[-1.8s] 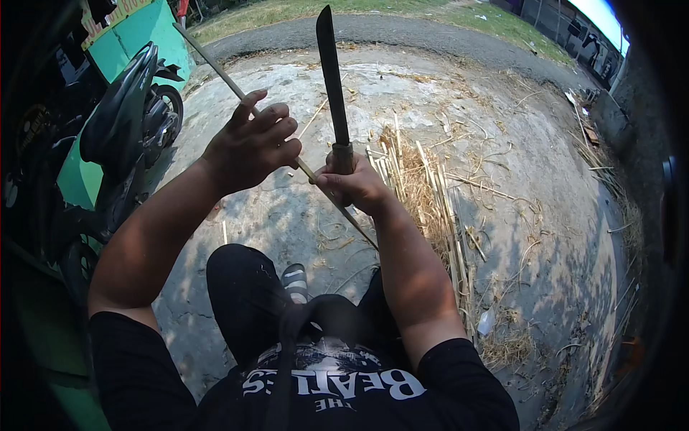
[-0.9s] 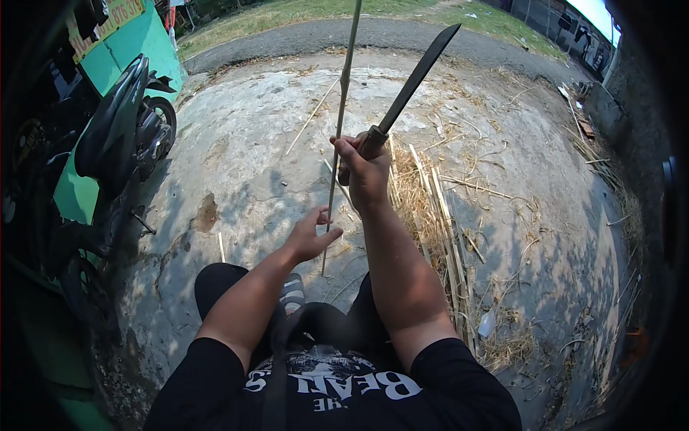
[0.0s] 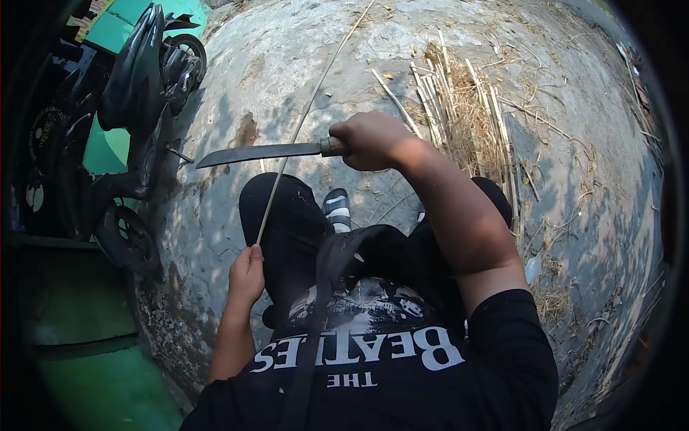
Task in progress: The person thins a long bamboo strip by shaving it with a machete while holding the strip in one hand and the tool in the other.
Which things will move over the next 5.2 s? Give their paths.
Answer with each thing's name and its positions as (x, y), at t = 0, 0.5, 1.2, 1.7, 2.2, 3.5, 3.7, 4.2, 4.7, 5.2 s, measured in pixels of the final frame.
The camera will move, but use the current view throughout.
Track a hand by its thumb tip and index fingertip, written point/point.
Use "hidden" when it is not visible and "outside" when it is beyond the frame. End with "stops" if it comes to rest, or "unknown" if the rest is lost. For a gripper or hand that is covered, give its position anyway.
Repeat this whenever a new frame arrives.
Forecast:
machete with wooden handle: (282, 151) (287, 169) (281, 155) (282, 159) (328, 99) (286, 138) (306, 132) (295, 139) (283, 147) (284, 145)
long thin bamboo strip: (295, 135) (290, 190) (293, 170) (291, 167) (291, 175) (294, 172) (293, 174) (293, 169) stops
left hand: (254, 243)/(259, 261) (256, 251)/(251, 267) (255, 249)/(251, 265) (254, 249)/(252, 264) (248, 259)/(247, 273) (245, 272)/(243, 285) (251, 271)/(248, 279) (250, 263)/(247, 272) stops
right hand: (350, 151)/(347, 144) (352, 166)/(347, 159) (345, 162)/(341, 155) (346, 157)/(343, 152) (375, 131)/(375, 127) (354, 141)/(353, 135) (369, 145)/(365, 141) (356, 147)/(354, 143) (348, 152)/(345, 149) (347, 151)/(345, 146)

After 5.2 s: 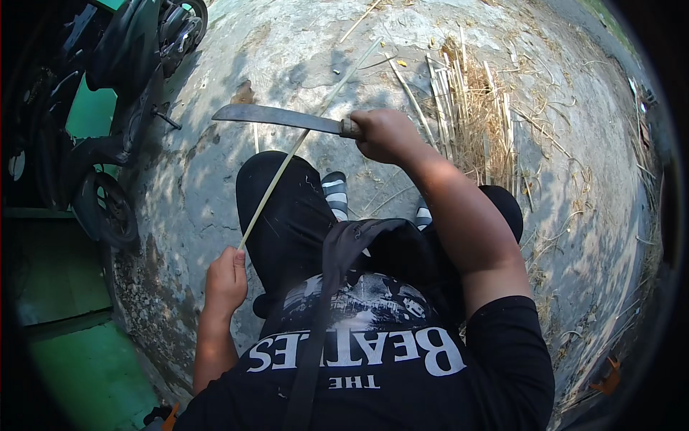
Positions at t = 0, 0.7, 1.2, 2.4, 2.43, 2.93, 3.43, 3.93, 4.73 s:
machete with wooden handle: (293, 119) (386, 50) (393, 42) (304, 118) (299, 117) (290, 125) (287, 154) (310, 115) (304, 129)
long thin bamboo strip: (297, 145) (298, 151) (294, 151) (311, 134) (310, 133) (310, 133) (317, 143) (324, 137) (323, 136)
left hand: (241, 251)/(238, 264) (231, 253)/(229, 267) (226, 261)/(226, 273) (260, 229)/(256, 245) stops
right hand: (363, 134)/(361, 129) (411, 101)/(414, 95) (420, 92)/(423, 88) (368, 141)/(362, 132) (365, 142)/(359, 134) (367, 137)/(362, 131) (365, 148)/(360, 141) (377, 134)/(375, 128) (377, 123)/(377, 117)

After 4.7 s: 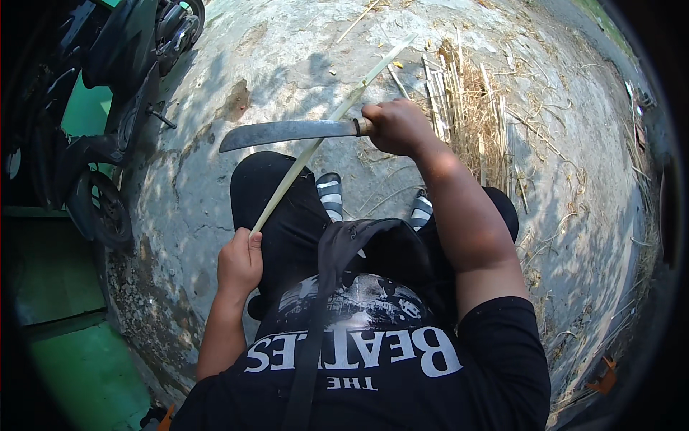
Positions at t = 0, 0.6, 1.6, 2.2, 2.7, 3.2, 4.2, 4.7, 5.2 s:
machete with wooden handle: (301, 129) (344, 69) (342, 76) (273, 164) (286, 119) (312, 85) (268, 151) (261, 171) (287, 129)
long thin bamboo strip: (321, 137) (313, 124) (319, 130) (307, 126) (303, 120) (304, 117) (300, 124) (304, 125) (309, 125)
right hand: (375, 124)/(375, 118) (392, 115)/(390, 108) (391, 118)/(388, 113) (352, 146)/(350, 140) (362, 137)/(358, 131) (369, 131)/(365, 123) (343, 163)/(337, 157) (340, 159)/(335, 155) (355, 142)/(353, 137)

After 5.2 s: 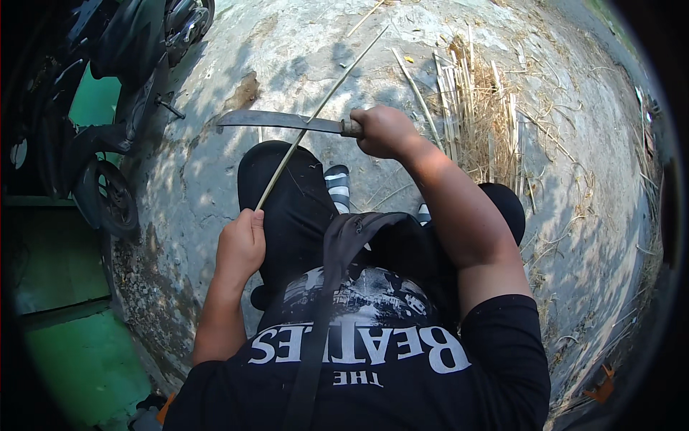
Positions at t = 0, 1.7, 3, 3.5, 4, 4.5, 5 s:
machete with wooden handle: (293, 121) (298, 121) (311, 107) (321, 100) (328, 93) (280, 158) (293, 131)
long thin bamboo strip: (314, 116) (314, 123) (319, 123) (313, 131) (308, 141) (299, 137) (302, 144)
left hand: (258, 211)/(253, 229) (259, 217)/(253, 231) (255, 218)/(251, 231) (248, 228)/(246, 240) (237, 241)/(235, 254) (231, 245)/(229, 259) (224, 252)/(223, 267)
right hand: (361, 134)/(360, 129) (367, 131)/(364, 128) (374, 116)/(375, 115) (384, 115)/(383, 112) (387, 113)/(386, 110) (356, 134)/(357, 131) (371, 127)/(367, 124)

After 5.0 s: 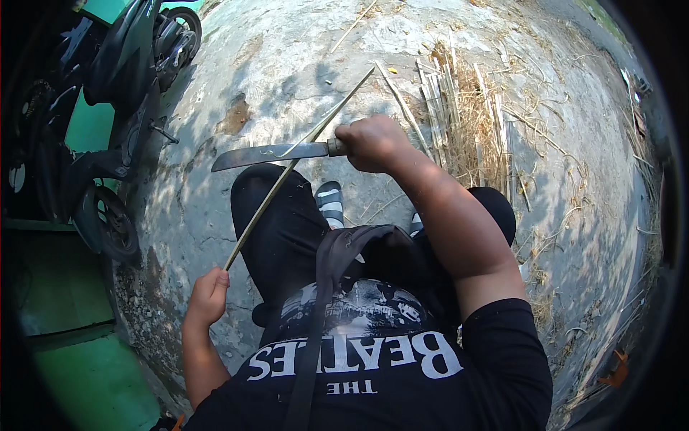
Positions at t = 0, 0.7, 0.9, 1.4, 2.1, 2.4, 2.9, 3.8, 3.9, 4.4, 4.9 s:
machete with wooden handle: (282, 152) (288, 152) (393, 59) (312, 77) (287, 151) (314, 96) (302, 105) (272, 148) (266, 176) (280, 137) (286, 143)
long thin bamboo strip: (293, 164) (294, 171) (263, 171) (282, 156) (293, 160) (299, 158) (309, 147) (297, 138) (302, 138) (295, 134) (299, 152)
left hand: (223, 272)/(223, 287) (214, 275)/(213, 290) (201, 287)/(200, 301) (244, 271)/(240, 278) (245, 256)/(241, 261) (241, 253)/(240, 259) (249, 247)/(242, 264) (244, 239)/(245, 259) (245, 238)/(246, 259) (248, 239)/(249, 259) (251, 254)/(256, 274)
right hand: (358, 143)/(354, 140) (362, 135)/(362, 133) (415, 106)/(418, 101) (372, 122)/(372, 111) (364, 146)/(356, 140) (381, 128)/(376, 120) (369, 132)/(368, 127) (342, 152)/(341, 148) (341, 152)/(340, 148) (348, 145)/(345, 143) (353, 143)/(352, 143)

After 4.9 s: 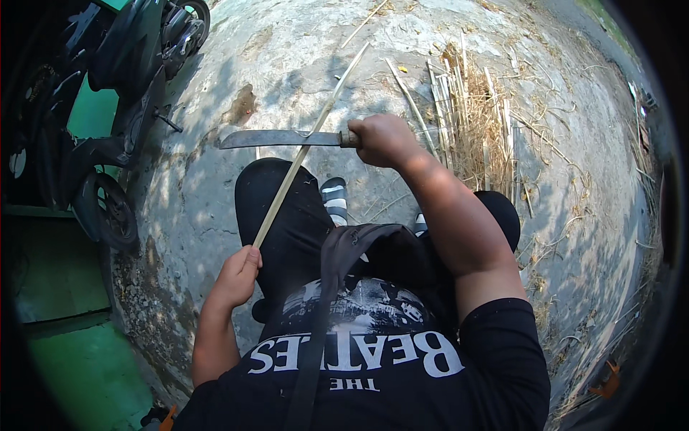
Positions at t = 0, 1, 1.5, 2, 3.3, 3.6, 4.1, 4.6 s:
machete with wooden handle: (293, 138) (310, 114) (309, 112) (324, 104) (316, 102) (324, 101) (320, 97) (332, 88)
long thin bamboo strip: (306, 147) (311, 153) (308, 153) (301, 154) (308, 164) (305, 168) (302, 169) (298, 169)
left hand: (254, 249)/(258, 269) (250, 256)/(254, 276) (248, 258)/(252, 277) (236, 259)/(238, 278) (238, 270)/(236, 286) (233, 274)/(231, 291) (229, 276)/(225, 291) (225, 278)/(220, 293)
right hand: (361, 140)/(360, 140) (377, 134)/(375, 130) (377, 131)/(375, 126) (385, 126)/(384, 121) (387, 126)/(385, 123) (389, 126)/(386, 121) (388, 124)/(385, 118) (394, 124)/(390, 117)

